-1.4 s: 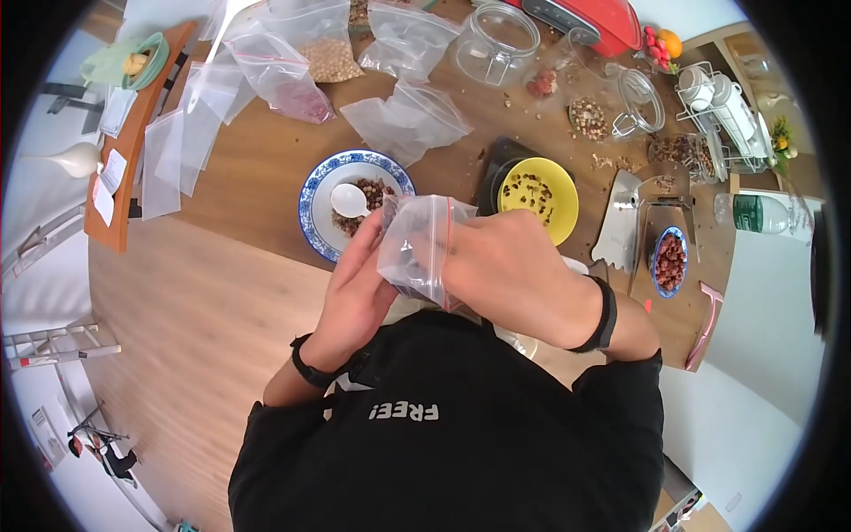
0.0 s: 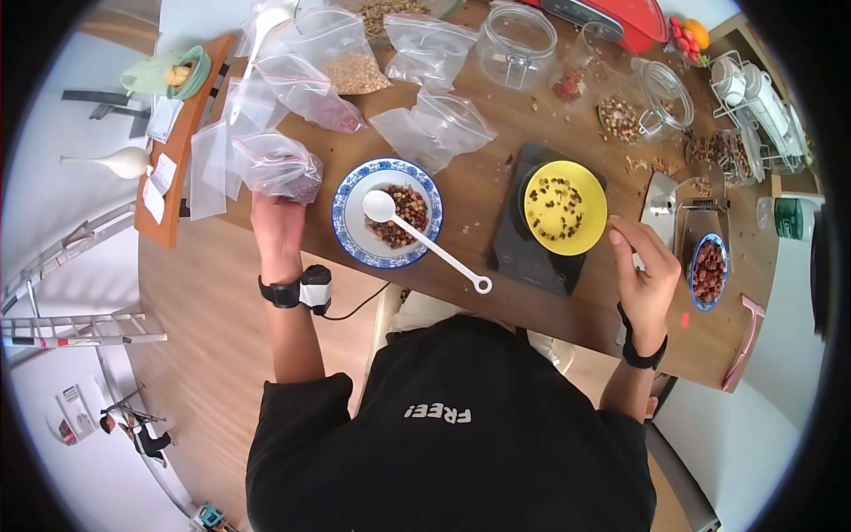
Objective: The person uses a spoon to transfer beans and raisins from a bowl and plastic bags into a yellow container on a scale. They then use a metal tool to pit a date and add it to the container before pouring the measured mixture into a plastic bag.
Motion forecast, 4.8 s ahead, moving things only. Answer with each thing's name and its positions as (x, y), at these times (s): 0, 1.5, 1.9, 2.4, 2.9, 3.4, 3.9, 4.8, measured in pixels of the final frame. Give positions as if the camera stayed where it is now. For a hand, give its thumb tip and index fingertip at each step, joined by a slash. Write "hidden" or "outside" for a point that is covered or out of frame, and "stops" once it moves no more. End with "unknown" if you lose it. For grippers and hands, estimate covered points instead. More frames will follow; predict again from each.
clear zip bag of dark beans: (279, 166) (295, 158) stops
red date: hidden (701, 303) (682, 258) (678, 206) stops
left hand: (276, 173)/(279, 152) (684, 308)/(700, 291) (678, 268)/(677, 260) (679, 210)/(675, 201) (675, 207)/(671, 201) (674, 210)/(672, 203) stops
right hand: (615, 232)/(617, 220) (701, 309)/(704, 304) (703, 292)/(708, 285) (740, 254)/(749, 240) (718, 232)/(734, 221) (706, 238)/(725, 221) (678, 237)/(709, 226) (713, 297)/(740, 278)

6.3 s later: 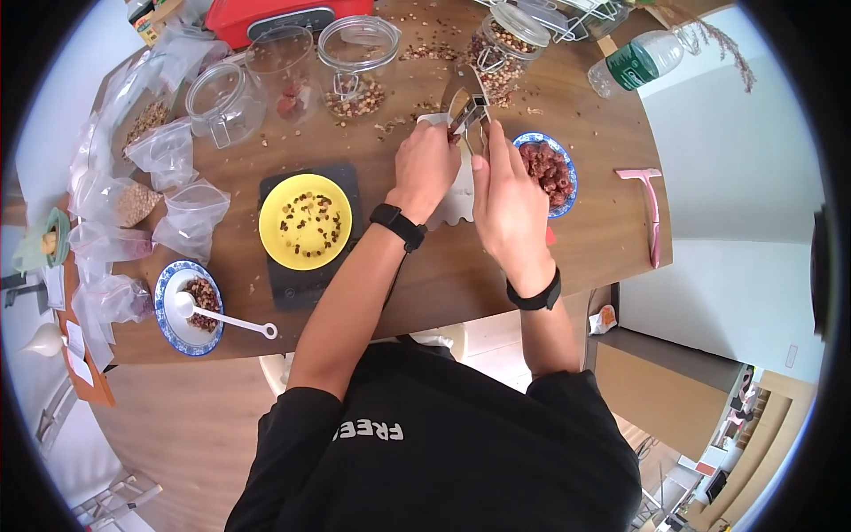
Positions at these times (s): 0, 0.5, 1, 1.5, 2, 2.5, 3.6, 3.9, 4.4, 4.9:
clear zip bag of red beans: (114, 243) (114, 243) (114, 243) (114, 243) (114, 243) (114, 243) (114, 243) (114, 243) (103, 250) (138, 296)
red date: (453, 137) (452, 132) (449, 133) (403, 226) (287, 233) (313, 199) stops
left hand: (449, 141)/(446, 139) (455, 143)/(451, 137) (451, 146)/(442, 141) (410, 242)/(404, 223) (296, 245)/(285, 231) (305, 272)/(295, 242) (113, 355)/(127, 354) (96, 318)/(106, 317) (110, 335)/(122, 325) (103, 330)/(117, 285)
right hand: (478, 157)/(495, 124) (480, 174)/(499, 136) (534, 217)/(559, 175) (507, 253)/(507, 237) (458, 248)/(453, 236) (446, 255)/(443, 244) (324, 262)/(327, 255) (108, 274)/(92, 265) (91, 266)/(95, 255) (77, 371)/(77, 358)

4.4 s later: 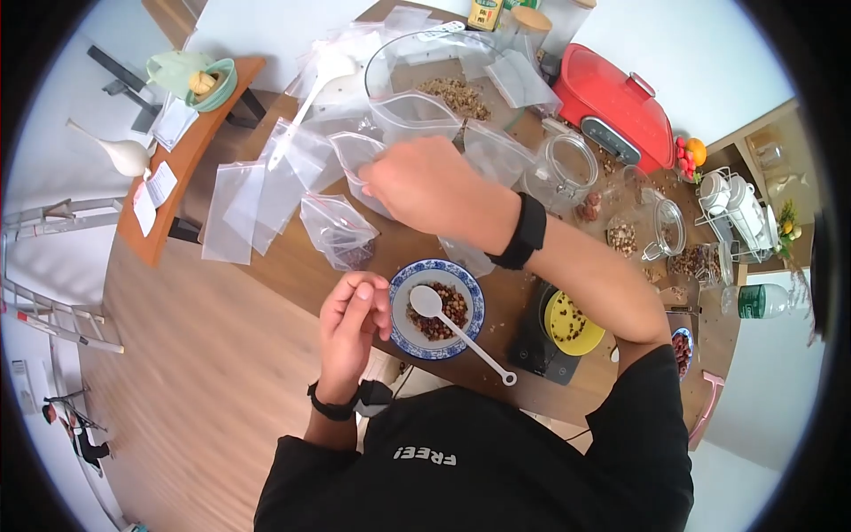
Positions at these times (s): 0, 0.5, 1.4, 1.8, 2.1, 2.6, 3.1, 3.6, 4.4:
clear zip bag of red beans: (362, 173) (491, 301) (571, 372) (587, 360) (499, 316) (442, 305) (468, 313) (500, 312) (429, 226)
left hand: (368, 287)/(387, 287) (415, 296)/(464, 266) (573, 357)/(582, 344) (560, 347)/(576, 333) (483, 335)/(510, 303) (415, 315)/(440, 286) (437, 324)/(475, 294) (456, 323)/(492, 298) (364, 298)/(406, 262)
right hand: (375, 190)/(387, 183) (555, 388)/(528, 364) (605, 397)/(605, 389) (640, 390)/(645, 382) (649, 335)/(652, 322) (604, 317)/(603, 306) (602, 321)/(602, 309) (599, 413)/(620, 349) (461, 258)/(458, 241)

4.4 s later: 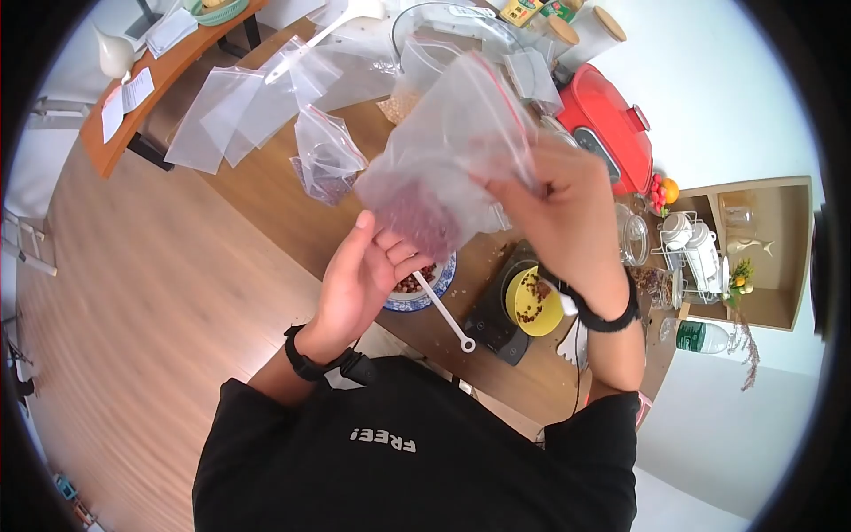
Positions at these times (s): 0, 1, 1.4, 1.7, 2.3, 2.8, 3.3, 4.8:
clear zip bag of red beans: (445, 160) (381, 116) stops
clear zip bag of soybeans: (419, 80) (435, 85) (548, 99) (493, 310) (516, 379) (530, 375) (444, 344) (452, 332)
left hand: (362, 214)/(408, 191) (357, 245)/(395, 214) (412, 260)/(447, 232) (443, 268)/(484, 254) (535, 346)/(546, 343) (533, 332)/(548, 340) (459, 293)/(497, 301) (443, 288)/(478, 284)
right hand: (488, 187)/(488, 171) (454, 87)/(461, 83) (630, 99)/(635, 98) (604, 371)/(604, 361) (564, 408)/(567, 405) (589, 405)/(594, 401) (575, 316)/(576, 306) (602, 362)/(613, 338)

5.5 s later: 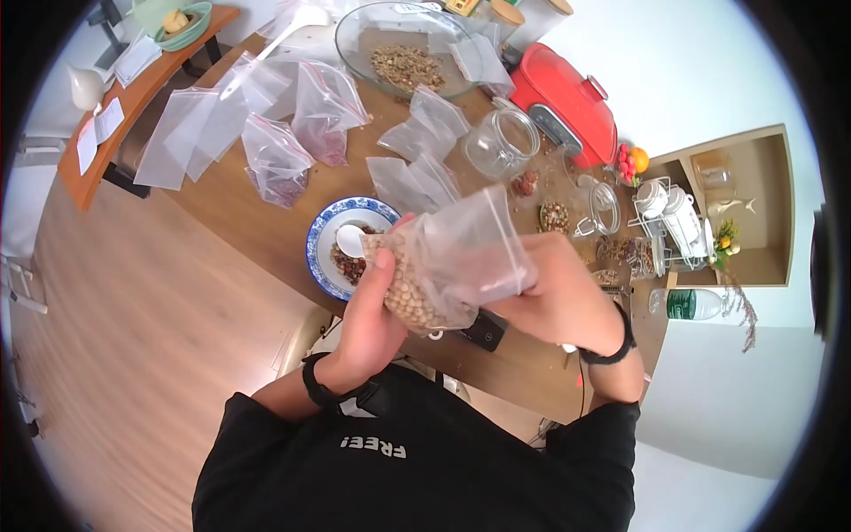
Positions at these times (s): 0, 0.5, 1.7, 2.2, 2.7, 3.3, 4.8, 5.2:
clear zip bag of soybeans: (445, 263) (423, 60) (355, 93) stops
long white plastic spoon: (356, 247) (356, 247) (356, 247) (356, 247) (356, 247) (363, 274) (519, 286) (547, 275)
left hand: (379, 246)/(420, 222) (334, 253)/(373, 223) (499, 357)/(493, 363) (531, 356)/(530, 356) (458, 334)/(456, 343) (428, 313)/(424, 298) (492, 271)/(488, 252) (505, 266)/(495, 248)
right hand: (478, 300)/(467, 284) (444, 48)/(464, 51) (566, 360)/(570, 355) (580, 357)/(580, 354) (541, 351)/(543, 347) (532, 359)/(535, 355) (566, 322)/(569, 315) (583, 304)/(586, 297)

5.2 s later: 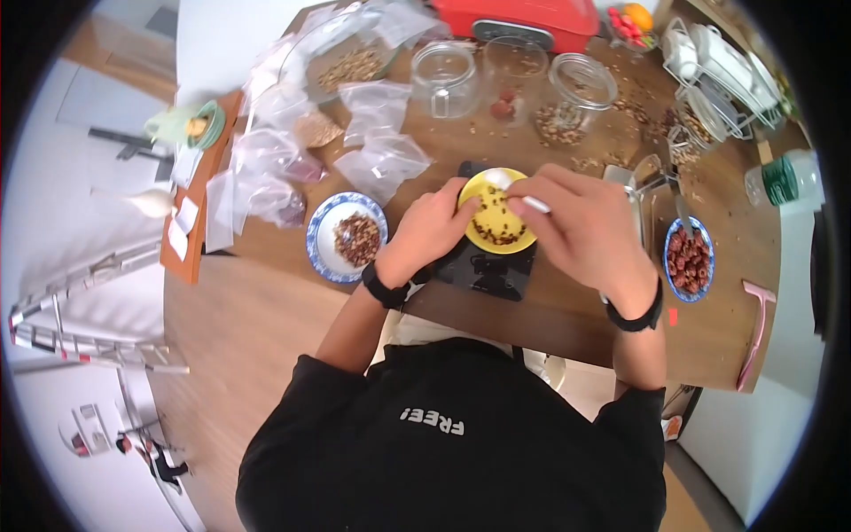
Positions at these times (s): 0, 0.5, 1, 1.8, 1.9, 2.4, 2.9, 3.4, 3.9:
red date: (513, 197) (513, 197) (513, 197) (549, 226) (562, 228) (545, 222) (544, 221) (556, 206) (543, 192)
long white plastic spoon: (516, 192) (521, 177) (524, 174) (642, 201) (668, 206) (640, 214) (618, 206) (644, 196) (635, 169)
yellow bowl: (499, 210) (501, 209) (502, 206) (558, 204) (571, 206) (556, 194) (552, 191) (556, 176) (558, 186)
left hand: (476, 201)/(468, 186) (466, 187)/(460, 178) (466, 198)/(460, 185) (525, 161)/(528, 151) (543, 161)/(548, 151) (526, 151)/(538, 148) (524, 147)/(520, 150) (520, 138)/(525, 136) (527, 142)/(529, 142)
right hand: (521, 209)/(522, 198) (532, 181)/(536, 172) (534, 181)/(538, 178) (647, 211)/(652, 200) (679, 222)/(682, 209) (644, 218)/(651, 212) (654, 206)/(655, 206) (674, 190)/(667, 193) (660, 170)/(657, 166)

